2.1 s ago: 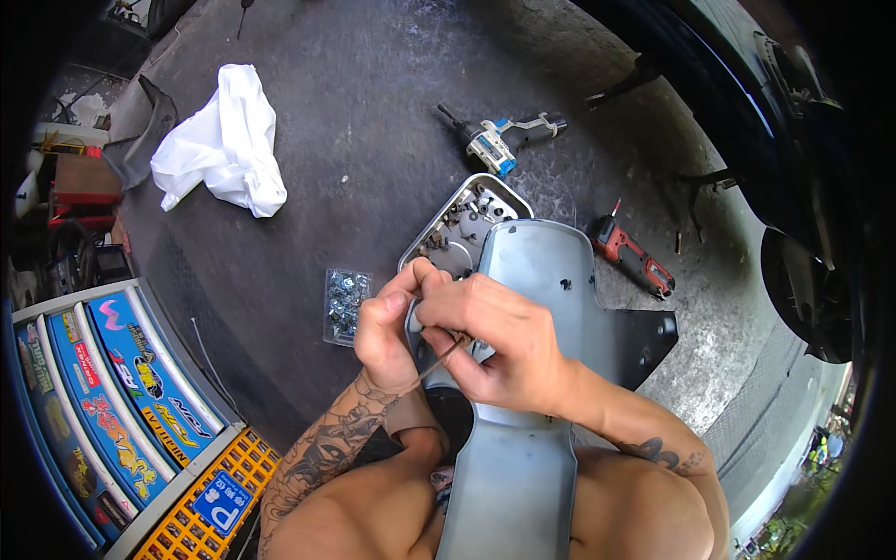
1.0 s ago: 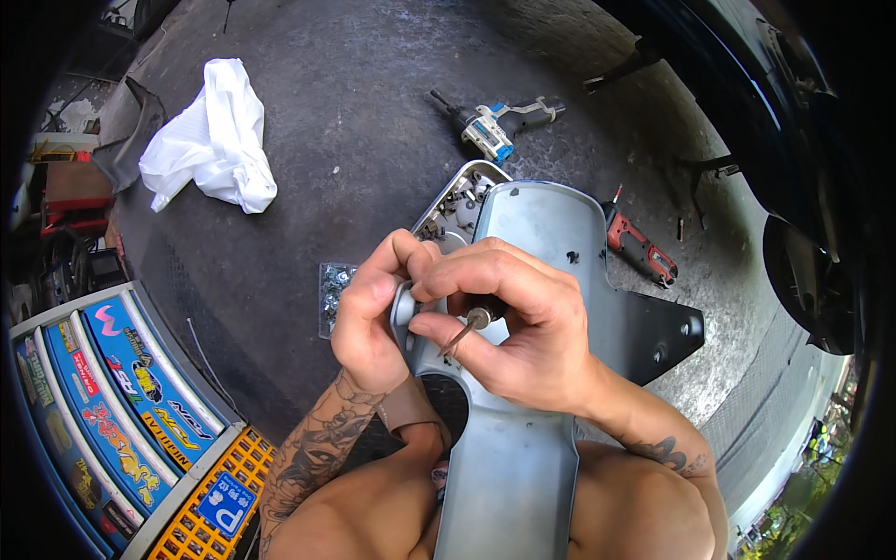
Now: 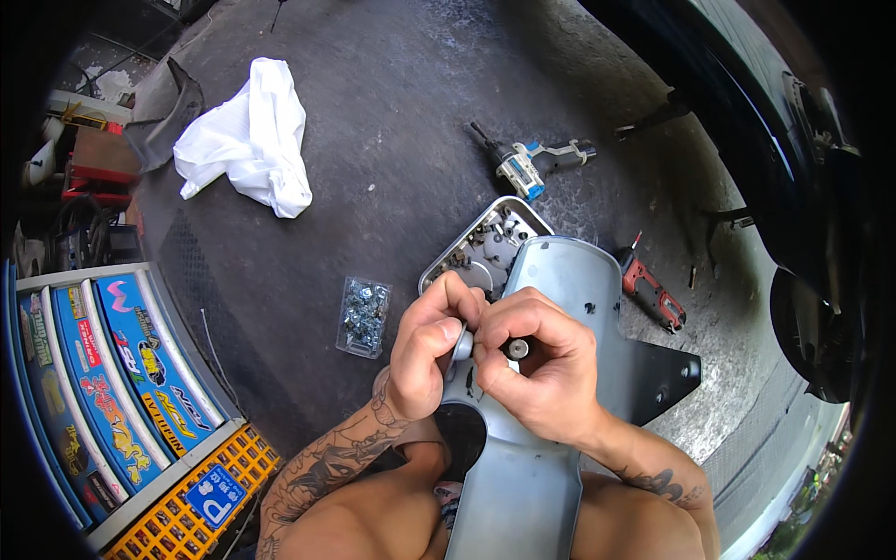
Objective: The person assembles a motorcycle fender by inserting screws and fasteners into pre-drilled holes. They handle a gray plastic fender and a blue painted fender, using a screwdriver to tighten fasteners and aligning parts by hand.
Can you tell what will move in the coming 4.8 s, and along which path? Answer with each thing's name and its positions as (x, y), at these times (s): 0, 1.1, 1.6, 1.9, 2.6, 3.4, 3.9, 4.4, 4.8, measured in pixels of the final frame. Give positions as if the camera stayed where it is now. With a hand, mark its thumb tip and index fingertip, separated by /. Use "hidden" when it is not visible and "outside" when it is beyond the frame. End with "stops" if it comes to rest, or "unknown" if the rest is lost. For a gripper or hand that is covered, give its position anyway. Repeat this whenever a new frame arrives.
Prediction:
blue motorcycle fender with gray underside: (539, 420) (541, 438) (544, 436) (554, 400) (430, 409) (416, 463) (414, 461) (421, 485) (468, 483)
small thin screwdriver: (517, 349) (474, 344) (513, 355) (632, 308) (597, 234) (512, 338) (498, 331) (487, 318) (500, 320)
left hand: (447, 325)/(462, 329) (428, 317)/(451, 318) (472, 367)/(471, 322) (486, 367)/(485, 323) (464, 259)/(492, 254) (474, 334)/(492, 302) (473, 337)/(482, 291) (458, 324)/(462, 289) (458, 324)/(445, 282)
right hand: (480, 356)/(484, 350) (470, 352)/(457, 324) (478, 359)/(475, 352) (633, 336)/(629, 297) (612, 250)/(602, 242) (526, 355)/(513, 334) (516, 363)/(516, 345) (519, 356)/(519, 340) (514, 337)/(501, 329)

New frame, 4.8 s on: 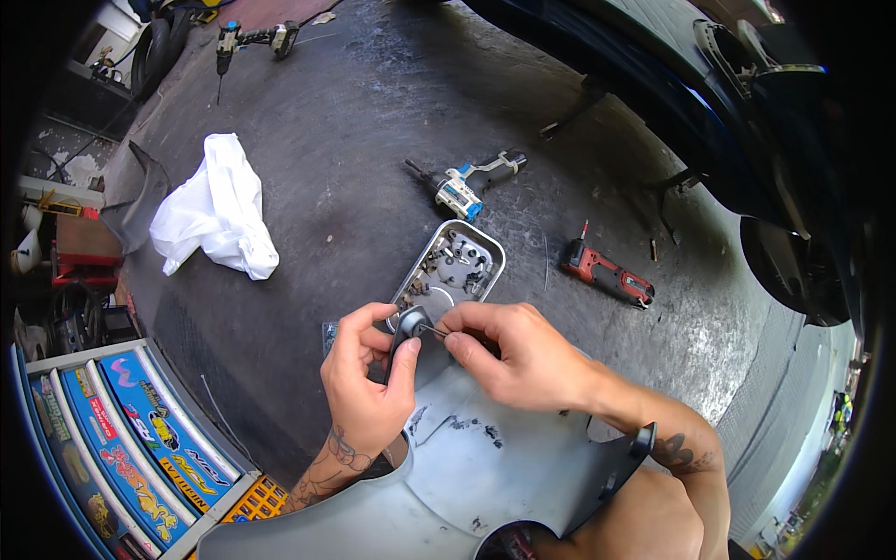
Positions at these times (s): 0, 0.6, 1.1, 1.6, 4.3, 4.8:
blue motorcycle fender with gray underside: (448, 483) (467, 467) (466, 466) (461, 471) (416, 419) (404, 450)
small thin screwdriver: (442, 333) (453, 319) (450, 317) (454, 323) (472, 217) (470, 274)
left hand: (411, 345)/(391, 311) (422, 345)/(415, 320) (421, 343)/(417, 314) (425, 338)/(418, 320) (427, 267)/(443, 258) (437, 306)/(457, 299)
right hand: (456, 345)/(447, 341) (465, 330)/(453, 322) (466, 320)/(465, 316) (473, 333)/(474, 336) (477, 233)/(458, 214) (465, 305)/(436, 281)

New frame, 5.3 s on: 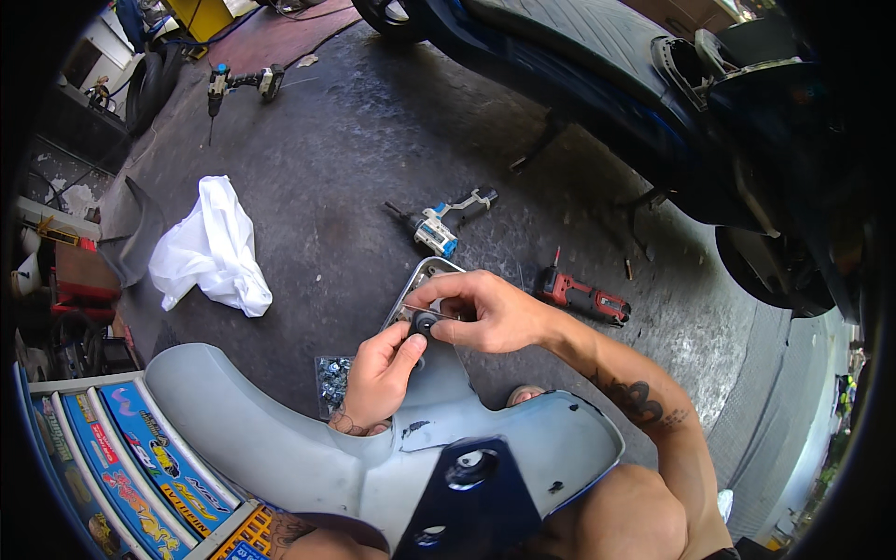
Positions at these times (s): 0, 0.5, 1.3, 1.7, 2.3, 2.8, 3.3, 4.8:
blue motorcycle fender with gray underside: (392, 455) (365, 478) (378, 519) (375, 511) (376, 517) stops
small thin screwdriver: (437, 309) (477, 303) (455, 258) (468, 258) (488, 257) (507, 269) (509, 276) (513, 262)
left hand: (418, 338)/(424, 348) (387, 374)/(387, 369) (390, 445)/(386, 431) (369, 446)/(381, 429) (377, 449)/(401, 418) (384, 455)/(404, 424) (378, 460)/(401, 424) (378, 462)/(403, 425)
right hand: (439, 333)/(413, 312) (472, 311)/(475, 309) (448, 268)/(449, 261) (433, 275)/(445, 275) (472, 273)/(474, 265) (493, 279)/(497, 272) (500, 287)/(498, 276) (504, 271)/(505, 262)

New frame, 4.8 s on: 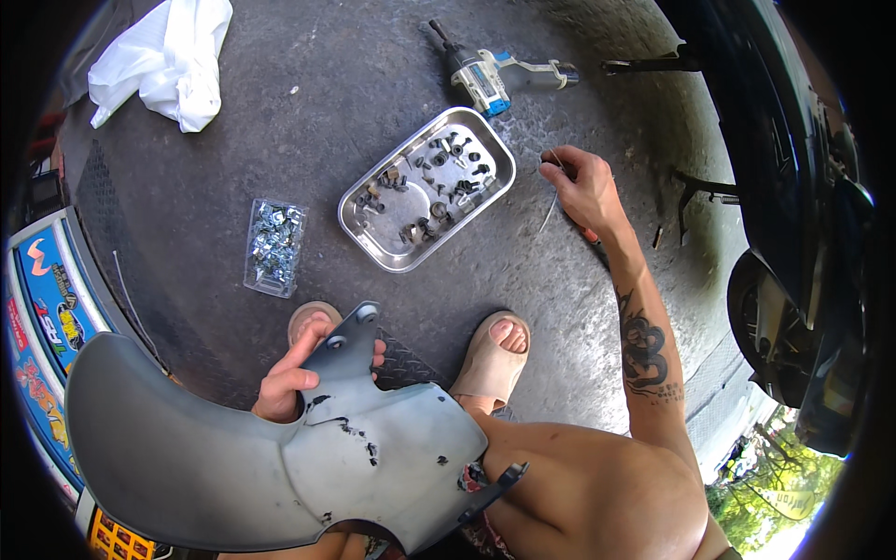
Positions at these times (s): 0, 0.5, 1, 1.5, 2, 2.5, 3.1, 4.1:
blue motorcycle fender with gray underside: (301, 462) (299, 463) (311, 458) (296, 405) (158, 315) (468, 393) (496, 364) (471, 343)
small thin screwdriver: (560, 164) (556, 165) (472, 232) (128, 546) (642, 548) (668, 463) (586, 227) (578, 405)
left hand: (311, 380)/(352, 325) (313, 380)/(355, 326) (312, 379)/(344, 327) (317, 367)/(347, 325) (312, 373)/(354, 324) (315, 303)/(379, 267) (342, 248)/(349, 270) (434, 359)/(460, 327)
right hand: (547, 169)/(548, 158) (539, 172)/(540, 166) (538, 168)/(540, 164) (197, 396)/(184, 396) (358, 476)/(446, 518) (627, 287)/(708, 314) (565, 244)/(558, 222) (521, 367)/(513, 357)

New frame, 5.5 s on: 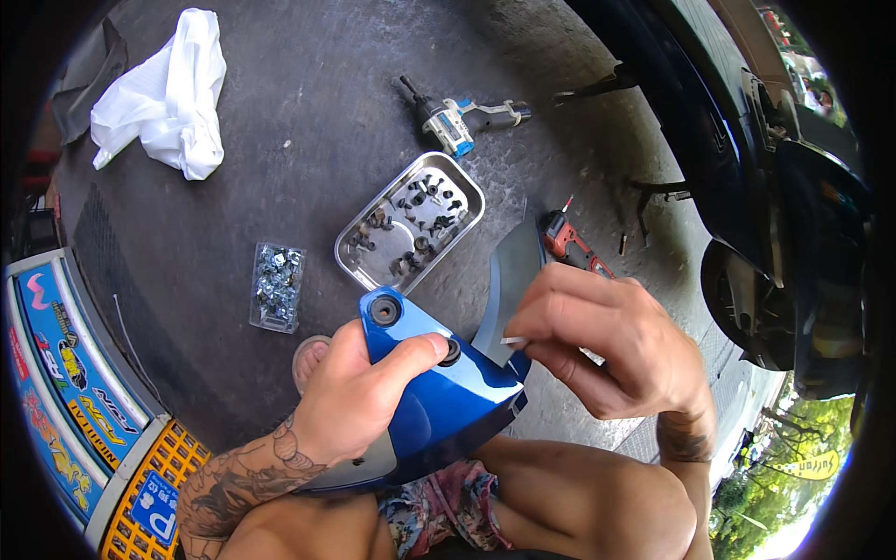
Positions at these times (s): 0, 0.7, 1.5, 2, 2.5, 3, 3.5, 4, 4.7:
blue motorcycle fender with gray underside: (434, 399) (431, 409) (450, 424) (446, 422) (442, 421) (447, 427) (443, 428) (458, 432) (446, 437)
small thin screwdriver: (588, 353) (516, 356) (557, 352) (544, 350) (532, 348) (519, 346) (505, 368) (525, 337) (564, 388)
black rubber grommet fastener: (448, 351) (444, 349) (472, 368) (470, 359) (464, 356) (469, 371) (468, 373) (487, 379) (478, 381)
left hand: (438, 345)/(443, 341) (432, 330)/(441, 343) (461, 353)/(461, 376) (458, 345)/(455, 375) (457, 338)/(458, 364) (465, 353)/(467, 374) (461, 358)/(464, 383) (475, 365)/(483, 381) (468, 373)/(461, 400)
right hand: (523, 359)/(513, 335) (474, 378)/(467, 350) (510, 361)/(510, 355) (511, 362)/(514, 355) (509, 362)/(513, 354) (494, 385)/(482, 358) (495, 382)/(482, 361) (501, 390)/(498, 354) (513, 384)/(527, 380)

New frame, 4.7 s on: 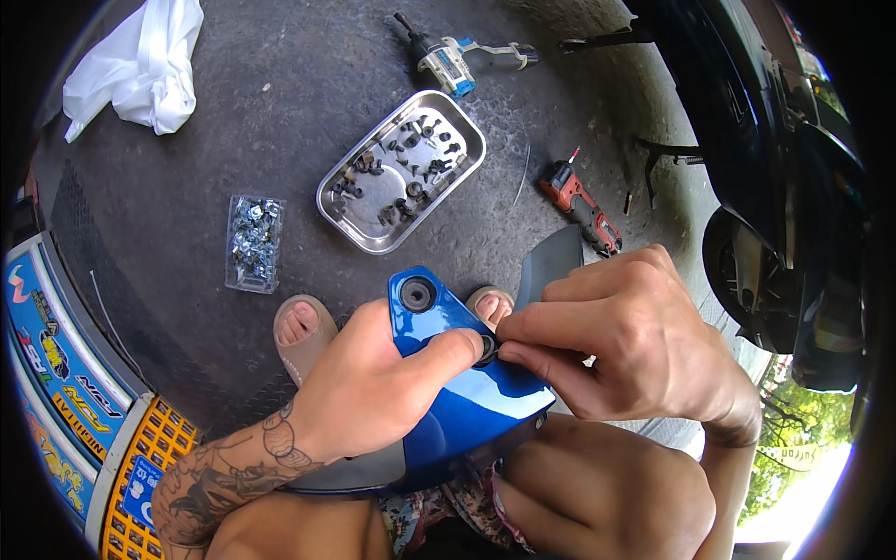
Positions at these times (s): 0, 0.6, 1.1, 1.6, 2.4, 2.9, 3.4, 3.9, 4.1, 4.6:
blue motorcycle fender with gray underside: (448, 417) (459, 423) (459, 419) (456, 440) (459, 451) (446, 443) (592, 261) (458, 449) (457, 453) (441, 469)
black rubber grommet fastener: (486, 349) (492, 350) (500, 355) (486, 392) (482, 414) (476, 402) (475, 403) (474, 404) (473, 408) hidden
left hand: (474, 338)/(464, 372) (484, 342)/(478, 370) (482, 345)/(466, 366) (482, 391)/(464, 369) (477, 414)/(462, 379) (447, 402)/(455, 356) (442, 391)/(446, 325) (455, 403)/(442, 370) (459, 411)/(452, 371) (426, 416)/(427, 326)
right hand: (528, 353)/(545, 349) (528, 339)/(552, 337) (565, 363)/(592, 341) (533, 378)/(562, 352) (514, 397)/(553, 361) (539, 365)/(561, 334) (512, 379)/(543, 353) (526, 371)/(551, 328) (524, 385)/(545, 341) (536, 387)/(552, 347)

